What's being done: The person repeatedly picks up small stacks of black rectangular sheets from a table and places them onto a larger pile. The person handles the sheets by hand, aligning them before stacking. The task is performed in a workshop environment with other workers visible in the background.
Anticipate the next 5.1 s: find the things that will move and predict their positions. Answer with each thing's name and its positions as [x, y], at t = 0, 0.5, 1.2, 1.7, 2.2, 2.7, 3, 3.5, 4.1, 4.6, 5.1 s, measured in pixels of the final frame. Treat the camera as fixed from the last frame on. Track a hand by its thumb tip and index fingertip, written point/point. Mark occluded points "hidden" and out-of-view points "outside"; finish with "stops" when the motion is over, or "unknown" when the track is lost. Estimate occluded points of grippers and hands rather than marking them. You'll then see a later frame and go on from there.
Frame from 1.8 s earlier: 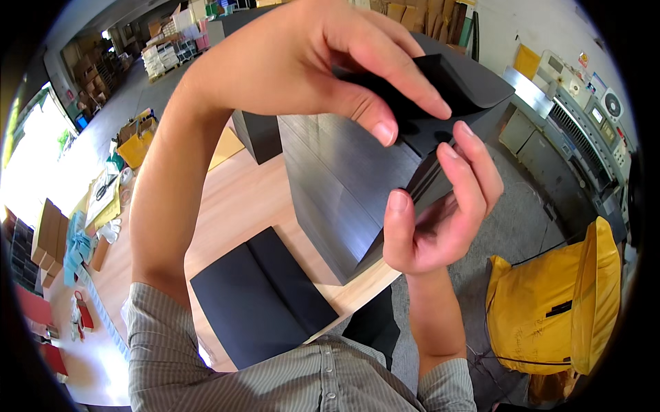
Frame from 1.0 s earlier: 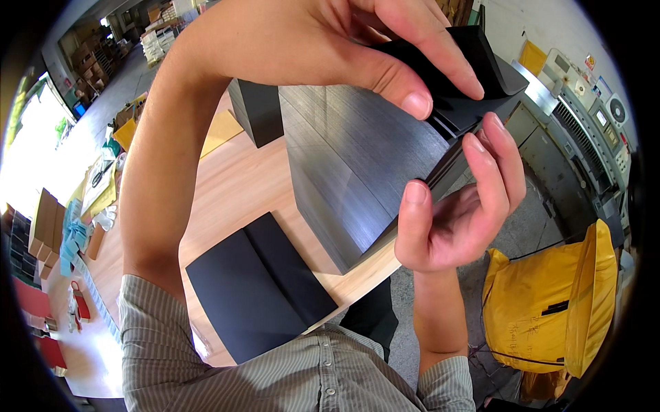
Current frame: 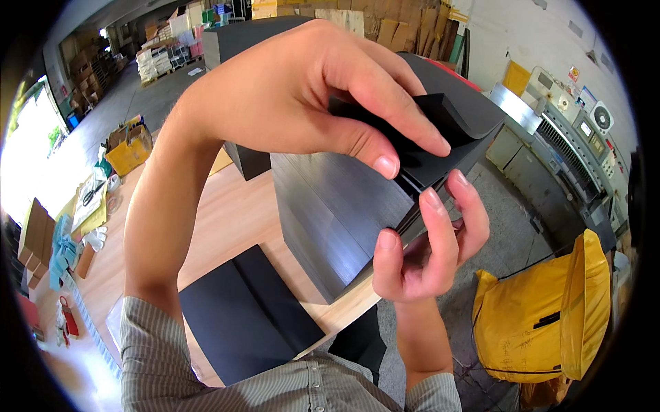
small stack of black sheets: [445, 91] [444, 85] [435, 82] [423, 68] [415, 63] [412, 65] [422, 73] [425, 75] [426, 73] [421, 70] [440, 71]
left hand: [383, 177]/[432, 147] [379, 174]/[431, 147] [382, 168]/[432, 150] [385, 180]/[437, 160] [386, 183]/[437, 165] [389, 177]/[440, 163] [392, 178]/[445, 164] [394, 178]/[448, 164] [391, 178]/[444, 162] [390, 176]/[440, 161] [377, 152]/[425, 135]
right hand: [385, 228]/[414, 194] [382, 229]/[411, 191] [380, 234]/[409, 196] [382, 240]/[413, 205] [381, 240]/[413, 207] [387, 240]/[422, 200] [388, 240]/[428, 200] [390, 241]/[429, 199] [389, 240]/[427, 200] [385, 239]/[421, 201] [375, 209]/[416, 163]

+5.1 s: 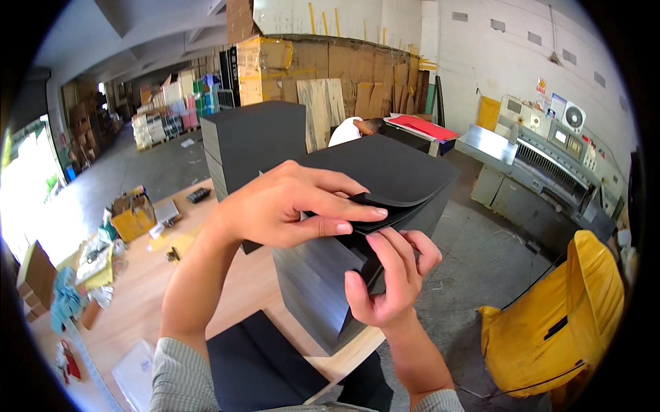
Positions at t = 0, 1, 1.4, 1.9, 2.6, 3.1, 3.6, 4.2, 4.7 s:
small stack of black sheets: [379, 168] [418, 190] [473, 243] [345, 385] [238, 379] [256, 375] [259, 368] [265, 370] [270, 363]
left hand: [342, 232]/[372, 215] [327, 213]/[354, 196] [357, 222]/[396, 214] outside/[247, 346] [232, 394]/[219, 385] [257, 398]/[242, 394] [256, 397]/[237, 390] [248, 388]/[226, 379] [269, 383]/[256, 361]
right hand: [347, 269]/[371, 234] [341, 261]/[365, 224] [467, 243]/[433, 228] [449, 366]/[452, 305] [290, 361]/[281, 350] [306, 358]/[304, 338] [303, 365]/[304, 346] [296, 365]/[294, 346] [295, 365]/[294, 347]

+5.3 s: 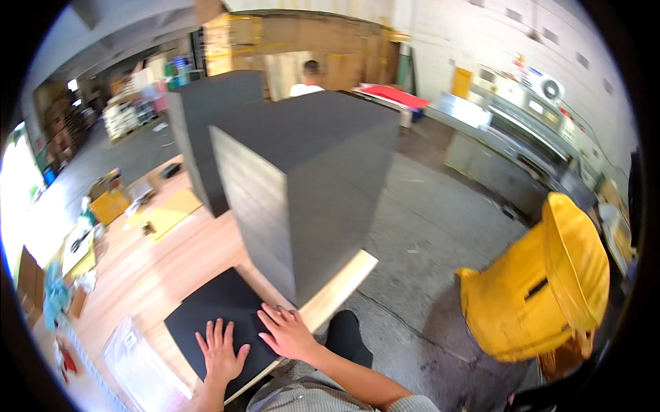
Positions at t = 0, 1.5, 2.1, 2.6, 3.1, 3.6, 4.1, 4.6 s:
small stack of black sheets: [227, 319] [221, 308] stops
small stack of black sheets: [304, 122] [328, 124] [335, 122] [332, 117] [329, 125] [336, 124] [336, 126] [329, 127]
left hand: [247, 348]/[228, 326] [270, 180]/[283, 158] [273, 171]/[285, 152] [271, 147]/[282, 141] [273, 171]/[284, 152] [273, 170]/[286, 151] [274, 171]/[286, 151] [273, 160]/[279, 147]
right hand: [263, 334]/[261, 313] [304, 320]/[308, 322] [305, 320]/[308, 322] [305, 213]/[302, 183] [289, 204]/[294, 173] [289, 209]/[295, 175] stops

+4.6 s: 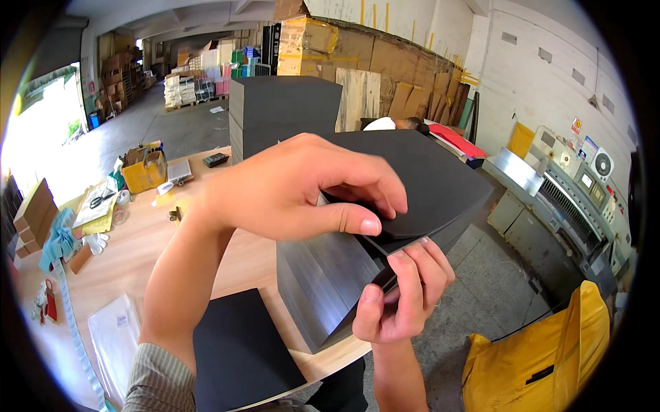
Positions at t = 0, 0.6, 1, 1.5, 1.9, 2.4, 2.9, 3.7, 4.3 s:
left hand: [372, 230]/[383, 211] [365, 246]/[380, 228] [358, 244]/[374, 219] [358, 240]/[375, 214] [363, 215]/[377, 210] [364, 250]/[380, 228] [365, 236]/[383, 209] [363, 215]/[381, 221] [365, 236]/[385, 217]

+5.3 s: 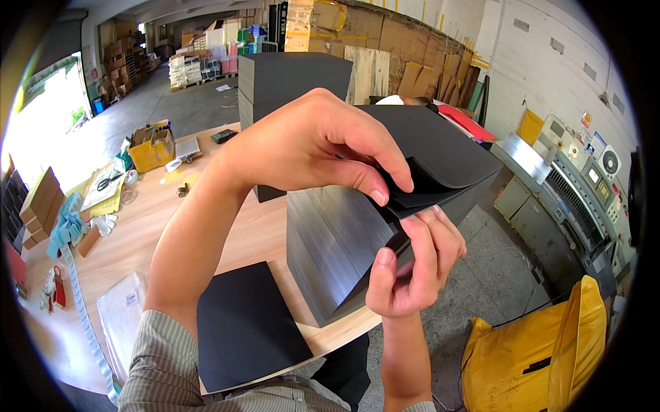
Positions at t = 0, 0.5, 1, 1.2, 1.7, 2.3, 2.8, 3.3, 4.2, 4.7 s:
left hand: [377, 202]/[398, 183] [378, 193]/[401, 189] [365, 199]/[392, 196] [374, 211]/[397, 193] [379, 196]/[399, 183] [368, 178]/[404, 192] [375, 183]/[398, 188] [379, 195]/[398, 186] [379, 193]/[395, 188] [375, 186]/[395, 188]

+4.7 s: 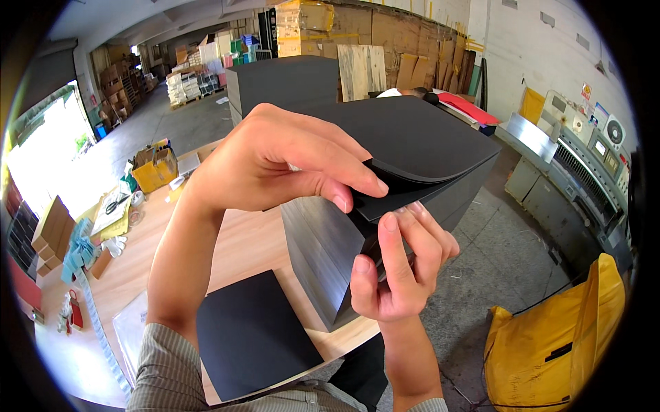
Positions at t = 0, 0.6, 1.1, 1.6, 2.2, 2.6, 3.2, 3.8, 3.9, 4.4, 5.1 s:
left hand: [346, 188]/[366, 188] [345, 196]/[363, 188] [344, 198]/[364, 187] [345, 205]/[374, 195] [343, 223]/[368, 202] [343, 208]/[367, 196] [344, 195]/[366, 189] [344, 189]/[366, 189] [343, 191]/[367, 188] [343, 197]/[365, 188] [336, 205]/[363, 205]
right hand: [358, 254]/[370, 217] [355, 254]/[368, 220] [355, 254]/[370, 219] [345, 245]/[369, 204] [354, 250]/[383, 220] [351, 257]/[378, 225] [354, 259]/[381, 226] [354, 252]/[377, 207] [353, 252]/[376, 208] [354, 254]/[373, 214] [361, 249]/[386, 214]

